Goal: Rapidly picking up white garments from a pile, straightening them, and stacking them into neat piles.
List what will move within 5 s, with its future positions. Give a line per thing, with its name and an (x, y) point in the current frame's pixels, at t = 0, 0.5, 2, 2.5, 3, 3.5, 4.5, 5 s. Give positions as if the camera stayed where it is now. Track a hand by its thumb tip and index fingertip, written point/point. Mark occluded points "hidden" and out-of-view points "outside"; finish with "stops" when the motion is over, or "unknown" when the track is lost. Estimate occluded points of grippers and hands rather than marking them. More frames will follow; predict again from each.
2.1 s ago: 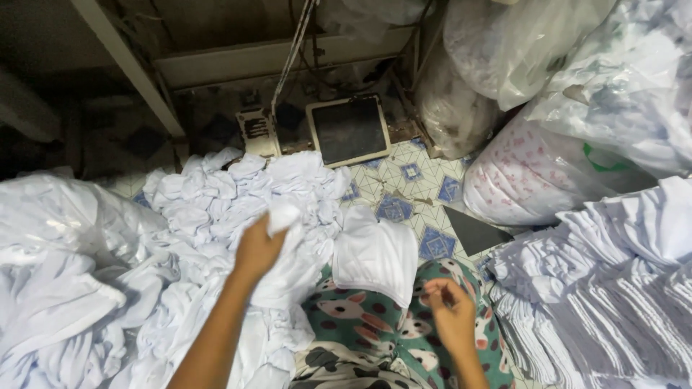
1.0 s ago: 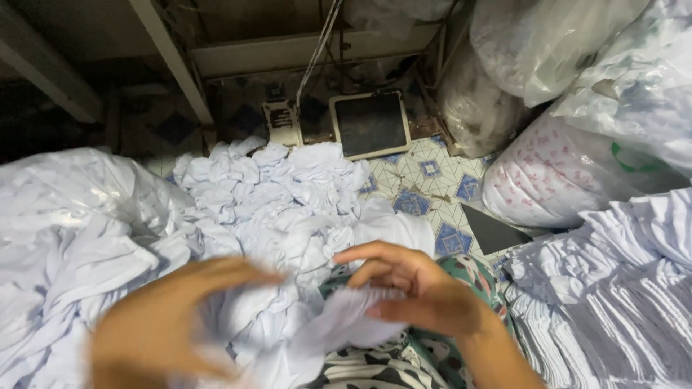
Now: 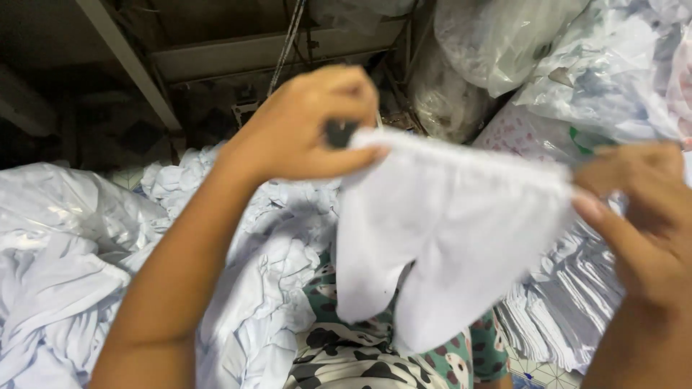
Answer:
small white pants: (438, 227) (386, 187) (394, 215) (394, 215) (394, 215) hidden hidden hidden
small white pants: hidden hidden (397, 274) (420, 245) (453, 149) (368, 229) (375, 223) (375, 223)
small white pants: hidden hidden hidden hidden hidden hidden (345, 269) (408, 310)
left hand: (378, 148)/(362, 136) (344, 216)/(342, 216) (351, 264)/(348, 263) (350, 202)/(335, 180) (386, 142)/(403, 121) (329, 262)/(333, 252) (312, 245)/(311, 228) (362, 288)/(387, 267)
right hand: (578, 208)/(573, 196) (442, 241)/(439, 236) (464, 291)/(461, 281) (587, 248)/(586, 257) (514, 161)/(508, 151) (409, 276)/(407, 253) (385, 268)/(385, 252) (451, 314)/(454, 297)

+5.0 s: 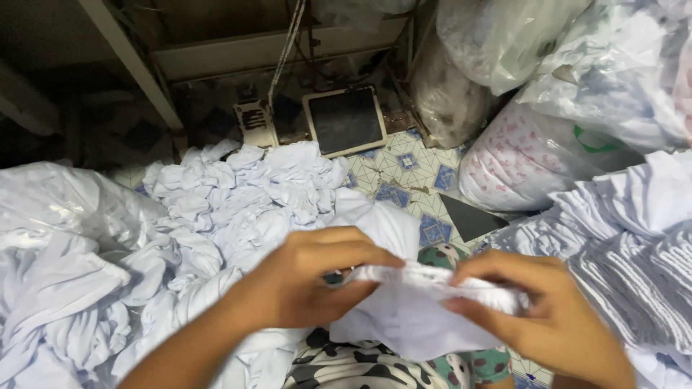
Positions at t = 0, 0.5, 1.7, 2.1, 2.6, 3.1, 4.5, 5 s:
small white pants: (416, 311) (437, 359) (377, 219) (377, 219) (377, 219) (377, 219) hidden hidden
small white pants: hidden hidden hidden (304, 238) (391, 309) (430, 319) (380, 223) (380, 223)
left hand: (369, 289)/(394, 268) (318, 284)/(307, 289) (309, 260)/(305, 231) (298, 231)/(303, 226) (367, 318)/(378, 278) (341, 345)/(346, 315) (298, 327)/(287, 300) (334, 301)/(351, 279)
right hand: (459, 313)/(462, 296) (612, 333)/(612, 332) (412, 257)/(405, 246) (368, 260)/(371, 231) (435, 304)/(422, 274) (549, 341)/(546, 337) (388, 273)/(383, 260) (358, 327)/(354, 280)

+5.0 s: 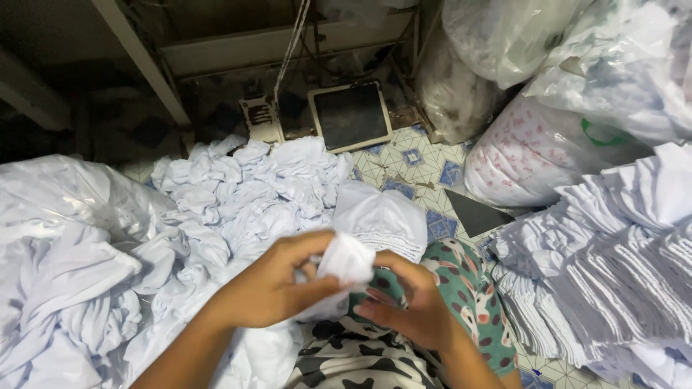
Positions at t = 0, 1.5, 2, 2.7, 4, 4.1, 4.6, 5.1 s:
small white pants: (341, 270) (465, 296) (479, 293) (442, 104) (420, 208) stops
small white pants: hidden hidden hidden hidden (394, 282) (414, 283) (479, 312) (470, 132)
left hand: (338, 285)/(355, 264) (351, 236)/(312, 223) (415, 322)/(406, 308) (395, 44)/(408, 23) (369, 272)/(372, 270) (392, 268)/(401, 257) (384, 315)/(381, 287) (419, 94)/(427, 70)
right hand: (362, 313)/(358, 267) (651, 374)/(656, 346) (569, 331)/(538, 334) (554, 76)/(564, 59) (450, 306)/(451, 292) (469, 307)/(464, 280) (602, 351)/(595, 354) (565, 115)/(570, 104)

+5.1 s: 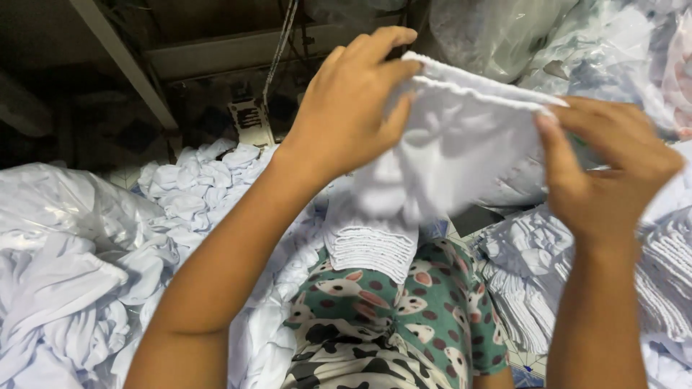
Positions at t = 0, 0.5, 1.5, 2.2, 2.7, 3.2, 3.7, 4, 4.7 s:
small white pants: (454, 140) (368, 210) stops
bunch of white garments: hidden hidden (325, 286) (424, 300) (319, 347) (338, 340) (295, 307) stops
small white pants: hidden hidden hidden (319, 285) (323, 269) (311, 267) (452, 305) (430, 316) (426, 103)
left hand: (403, 103)/(410, 79) (336, 238)/(340, 233) (316, 301)/(321, 274) (306, 312)/(298, 276) (314, 279)/(312, 256) (309, 289)/(321, 247) (405, 324)/(388, 314) (423, 269)/(417, 270) (360, 45)/(357, 39)
right hand: (545, 123)/(550, 112) (410, 246)/(404, 239) (345, 310)/(346, 270) (454, 304)/(428, 282) (341, 356)/(327, 347) (402, 314)/(399, 310) (548, 338)/(564, 303) (550, 373)/(572, 370) (519, 77)/(521, 81)

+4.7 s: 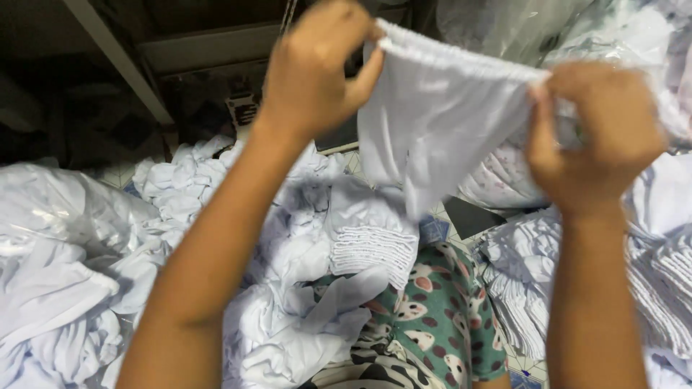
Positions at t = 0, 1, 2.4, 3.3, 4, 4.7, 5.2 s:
small white pants: (438, 113) (375, 203) hidden hidden hidden hidden hidden
small white pants: hidden (338, 233) (466, 295) (383, 179) (378, 209) (379, 219) (379, 219)
small white pants: hidden hidden hidden (344, 312) (344, 312) (318, 334) (375, 306)
left hand: (371, 53)/(368, 46) (337, 245)/(332, 238) (372, 257)/(362, 239) (346, 213)/(346, 207) (370, 242)/(370, 243) (324, 283)/(327, 270) (329, 234)/(349, 229)
right hand: (539, 90)/(541, 95) (338, 258)/(340, 220) (560, 318)/(545, 294) (418, 225)/(415, 214) (369, 238)/(376, 239) (332, 333)/(327, 330) (419, 334)/(420, 330)

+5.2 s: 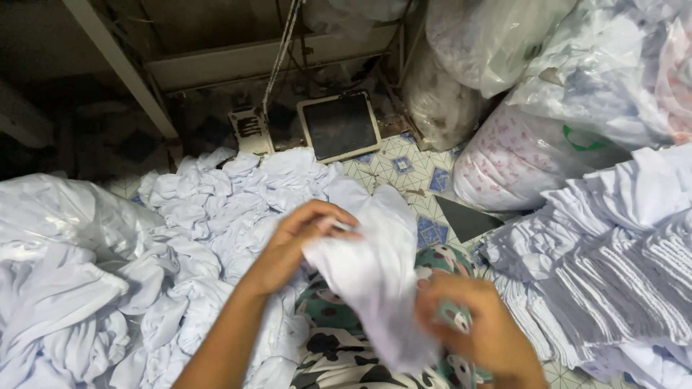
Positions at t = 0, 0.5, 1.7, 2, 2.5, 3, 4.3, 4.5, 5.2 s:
small white pants: (373, 292) (377, 311) (447, 215) (445, 149) (374, 177) (370, 181) stops
small white pants: hidden hidden hidden hidden hidden (304, 221) (429, 268) (429, 254) (402, 140)
left hand: (327, 225)/(346, 221) (379, 291)/(383, 260) (374, 181)/(363, 184) (406, 103)/(377, 95) (343, 217)/(342, 208) (311, 230)/(311, 217) (363, 238)/(350, 232) (343, 203)/(323, 197) (358, 149)/(355, 146)
right hand: (416, 318)/(417, 314) (397, 278)/(411, 282) (548, 256)/(561, 240) (516, 127)/(526, 124) (413, 229)/(411, 207) (416, 240)/(412, 222) (547, 307)/(549, 297) (620, 274)/(621, 297) (456, 165)/(451, 159)

